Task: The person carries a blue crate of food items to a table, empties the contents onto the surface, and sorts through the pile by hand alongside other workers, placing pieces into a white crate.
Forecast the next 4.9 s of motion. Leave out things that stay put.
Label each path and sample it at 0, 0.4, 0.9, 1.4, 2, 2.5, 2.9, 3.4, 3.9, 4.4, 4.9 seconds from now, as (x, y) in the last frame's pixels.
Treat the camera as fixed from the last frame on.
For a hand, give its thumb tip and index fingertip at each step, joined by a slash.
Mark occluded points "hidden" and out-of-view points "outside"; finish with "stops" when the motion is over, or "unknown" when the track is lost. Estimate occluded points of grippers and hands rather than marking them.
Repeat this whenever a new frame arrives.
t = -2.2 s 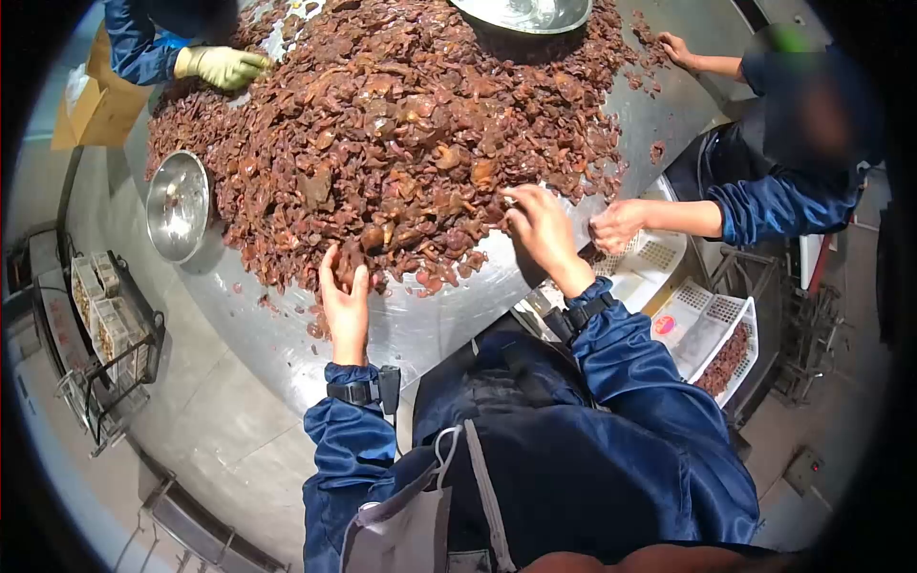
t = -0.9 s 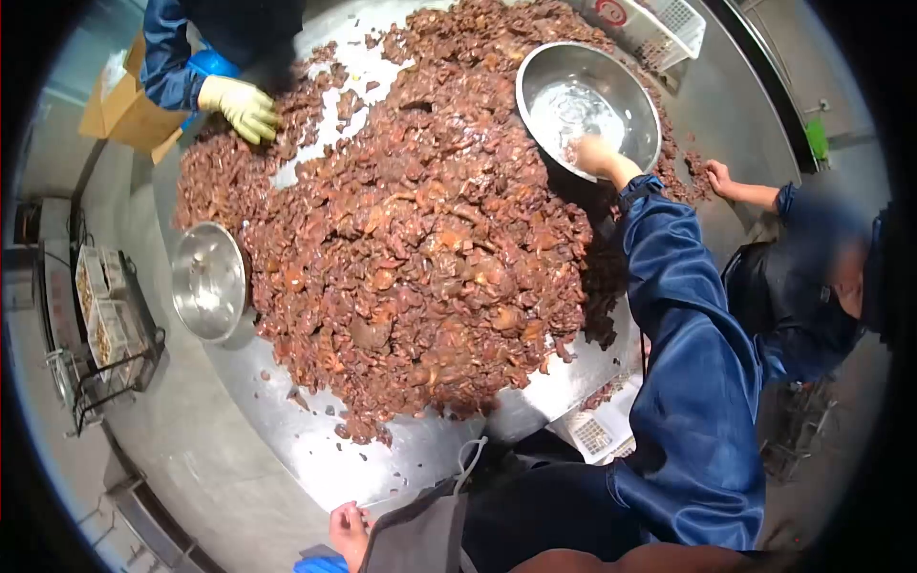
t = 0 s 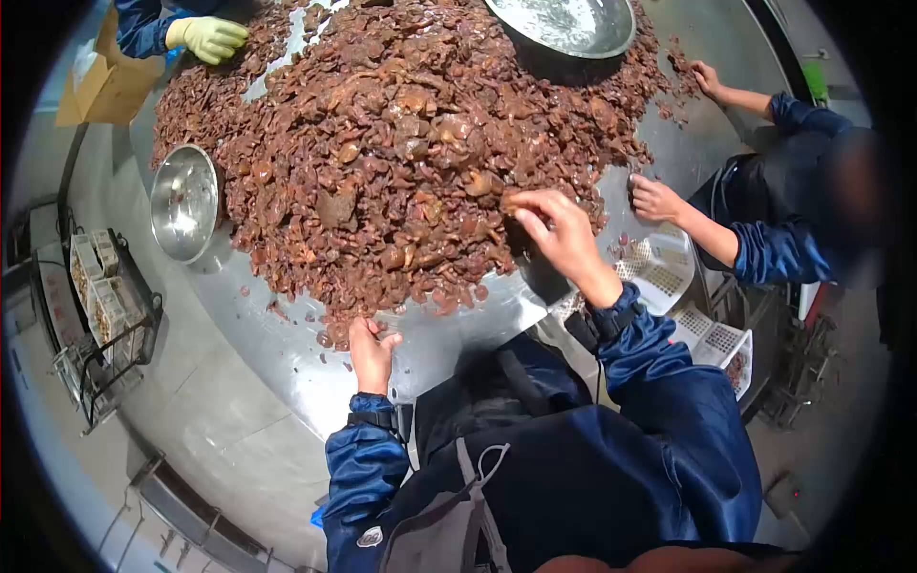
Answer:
small bunch of brown mushroom pieces: hidden hidden hidden hidden hidden hidden (541, 207) (548, 185) (572, 216) (602, 235) (613, 223)
left hand: (398, 339)/(371, 334) (407, 321)/(391, 319) (433, 286)/(425, 284) (423, 289)/(414, 287) (419, 291)/(408, 285) (419, 292)/(410, 288) (424, 292)/(415, 289) (425, 290)/(417, 285) (422, 292)/(412, 287) stops
right hand: (520, 218)/(519, 203) (488, 292)/(487, 279) (550, 244)/(551, 230) (554, 233)/(556, 225) (579, 249)/(577, 240) (599, 238)/(599, 227) (542, 229)/(545, 204) (539, 207)/(539, 183) (595, 225)/(588, 200) (612, 230)/(610, 216) (558, 252)/(557, 237)

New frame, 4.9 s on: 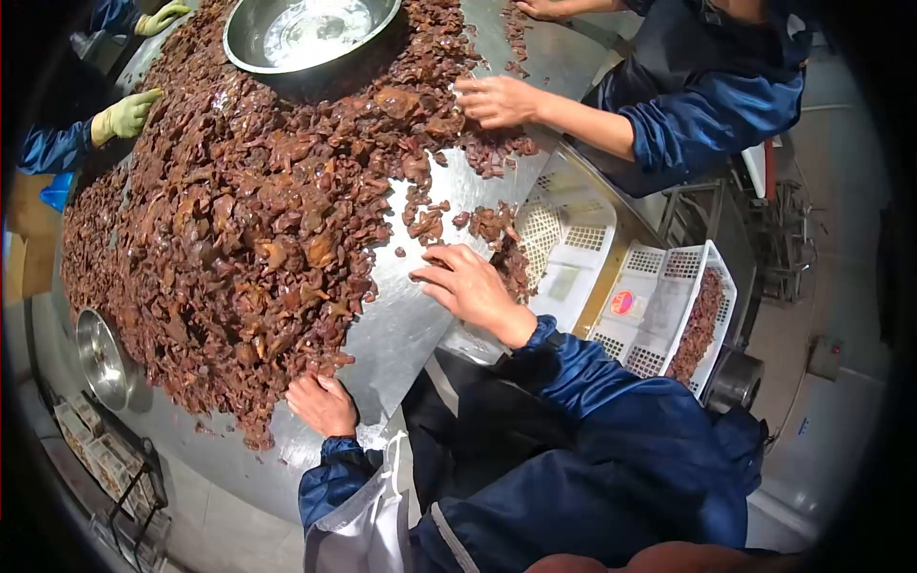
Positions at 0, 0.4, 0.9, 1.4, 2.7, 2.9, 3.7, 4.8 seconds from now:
left hand: (322, 378)/(311, 374) (319, 378)/(309, 378) (324, 379)/(314, 377) (328, 377)/(318, 377) (333, 377)/(323, 377) (331, 376)/(321, 376) (345, 374)/(337, 377) (333, 382)/(322, 383)
right hand: (438, 285)/(428, 270) (484, 233)/(478, 223) (435, 239)/(431, 221) (503, 232)/(498, 219) (471, 206)/(472, 214) (468, 205)/(459, 216) (368, 55)/(361, 44) (445, 222)/(431, 208)

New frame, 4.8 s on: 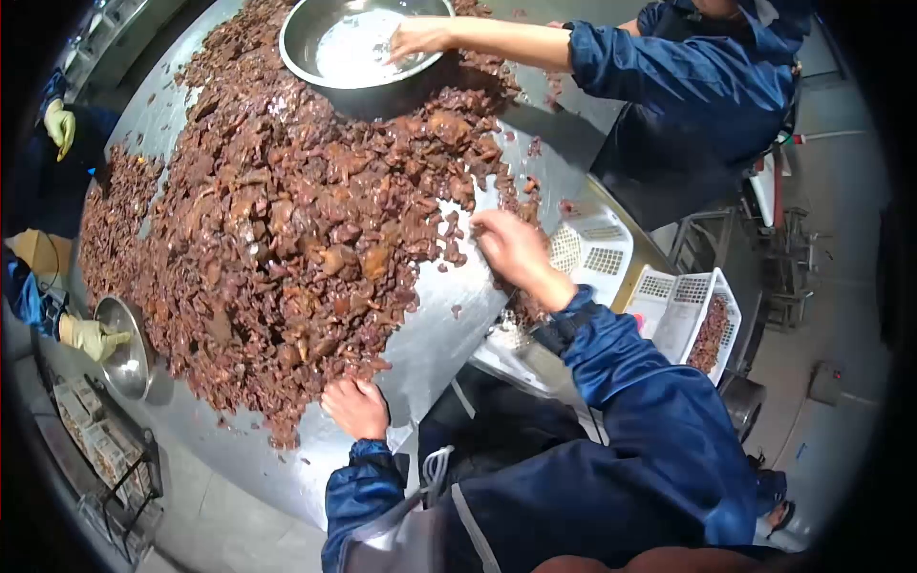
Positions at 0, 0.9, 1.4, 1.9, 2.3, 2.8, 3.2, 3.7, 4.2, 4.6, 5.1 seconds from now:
right hand: (483, 238)/(471, 224) (525, 229)/(515, 202) (519, 243)/(510, 231) (527, 233)/(523, 215) (508, 284)/(505, 259) (493, 265)/(486, 244) (471, 300)/(453, 282) (470, 286)/(459, 264) (461, 283)/(453, 261) (524, 260)/(528, 253) (538, 262)/(530, 250)

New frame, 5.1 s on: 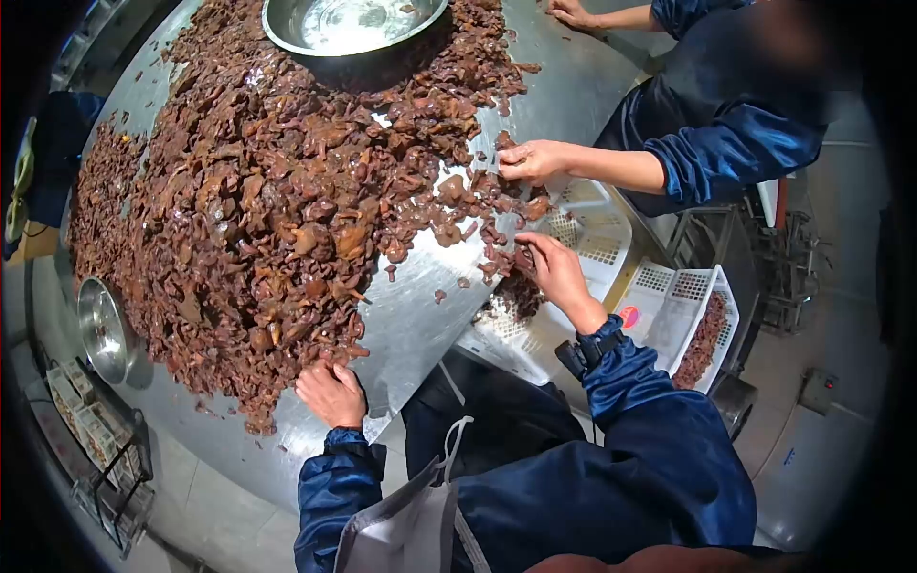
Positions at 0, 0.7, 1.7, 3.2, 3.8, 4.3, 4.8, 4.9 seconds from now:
round brown mushroom cap: (453, 189) (453, 189) (453, 189) (453, 189) (453, 189) (453, 189) (536, 222) hidden
left hand: (337, 366)/(323, 362) (336, 367)/(324, 365) (334, 367)/(323, 365) (303, 367)/(289, 366) (301, 366)/(286, 369) (314, 370)/(301, 368) (324, 373)/(310, 368) (325, 373)/(313, 369)
right hand: (529, 250)/(521, 236) (504, 231)/(493, 218) (561, 222)/(556, 209) (525, 283)/(525, 275) (557, 273)/(552, 270) (547, 260)/(547, 251) (519, 258)/(508, 245) (506, 247)/(496, 230)

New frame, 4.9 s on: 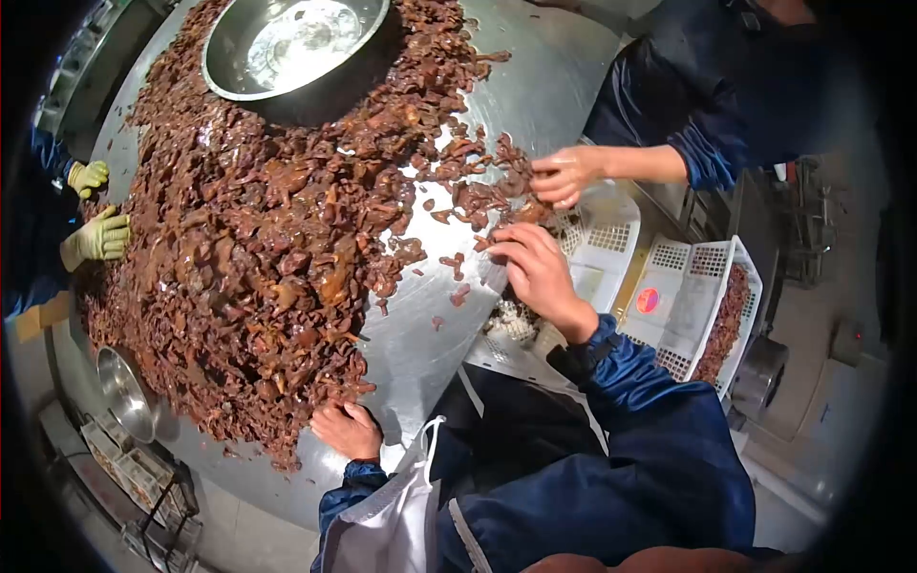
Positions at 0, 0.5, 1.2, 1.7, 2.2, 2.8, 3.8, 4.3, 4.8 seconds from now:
left hand: (346, 404)/(334, 401) (356, 401)/(342, 399) (363, 401)/(349, 400) (370, 396)/(357, 395) (383, 401)/(374, 401) (380, 402)/(372, 404) (350, 400)/(339, 402) stops
right hand: (509, 263)/(495, 247) (476, 236)/(459, 220) (452, 190)/(455, 181) (463, 140)/(473, 134) (328, 69)/(323, 66) (405, 65)/(380, 49) (540, 198)/(540, 184) (530, 247)/(518, 232) (543, 227)/(530, 213)

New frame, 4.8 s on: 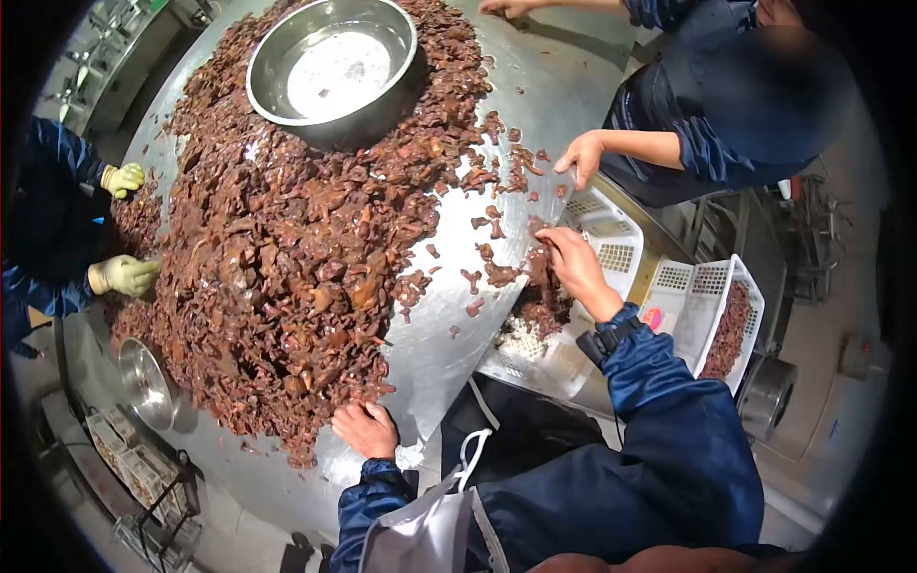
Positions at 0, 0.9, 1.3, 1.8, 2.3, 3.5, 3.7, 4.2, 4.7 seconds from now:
left hand: (368, 405)/(359, 408) (407, 403)/(397, 405) (377, 402)/(367, 403) (372, 405)/(362, 407) (370, 405)/(360, 407) (367, 403)/(358, 406) (368, 405)/(360, 408) (385, 404)/(375, 408) (394, 406)/(389, 411)
right hand: (549, 247)/(537, 234) (465, 255)/(456, 232) (508, 224)/(496, 216) (513, 255)/(512, 236) (506, 265)/(510, 259) (490, 248)/(497, 245) (515, 241)/(521, 239) (410, 128)/(399, 116) (399, 79)/(397, 70)

